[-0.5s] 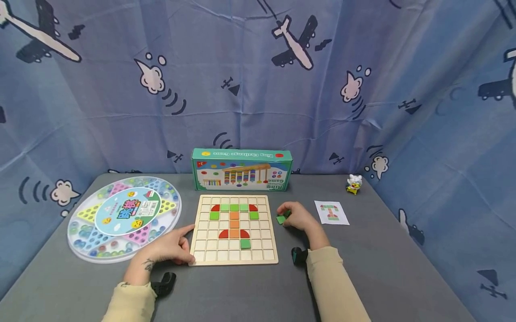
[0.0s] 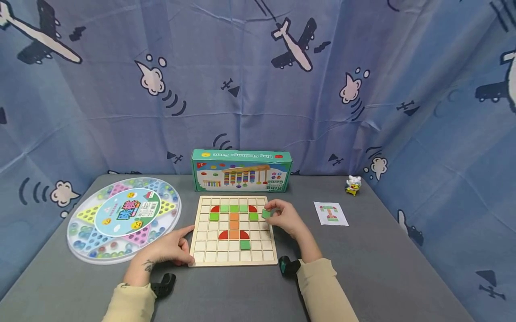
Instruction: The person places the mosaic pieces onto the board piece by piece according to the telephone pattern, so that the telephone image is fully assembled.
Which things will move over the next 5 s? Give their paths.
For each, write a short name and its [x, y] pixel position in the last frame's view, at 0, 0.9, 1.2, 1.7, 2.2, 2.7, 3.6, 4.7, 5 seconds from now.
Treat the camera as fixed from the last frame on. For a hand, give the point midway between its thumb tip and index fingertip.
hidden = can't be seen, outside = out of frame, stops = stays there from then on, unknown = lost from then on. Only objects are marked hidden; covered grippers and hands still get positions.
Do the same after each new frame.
green square mosaic tile: [266, 214] [233, 243] stops
green square mosaic tile: [285, 212] [285, 212] [285, 212] [285, 212] [285, 212] [285, 212] [284, 212] [221, 229] [221, 242]
right hand: [274, 214] [244, 243] [244, 245] [246, 244] [268, 213] [295, 202] [293, 209] [229, 228] [229, 242]

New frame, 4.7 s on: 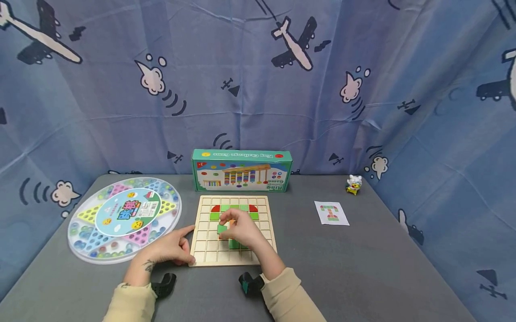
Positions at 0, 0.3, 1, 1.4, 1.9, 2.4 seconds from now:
green square mosaic tile: [222, 229] [222, 242] stops
right hand: [230, 227] [229, 242] [239, 232] [283, 233] [285, 233] [288, 231]

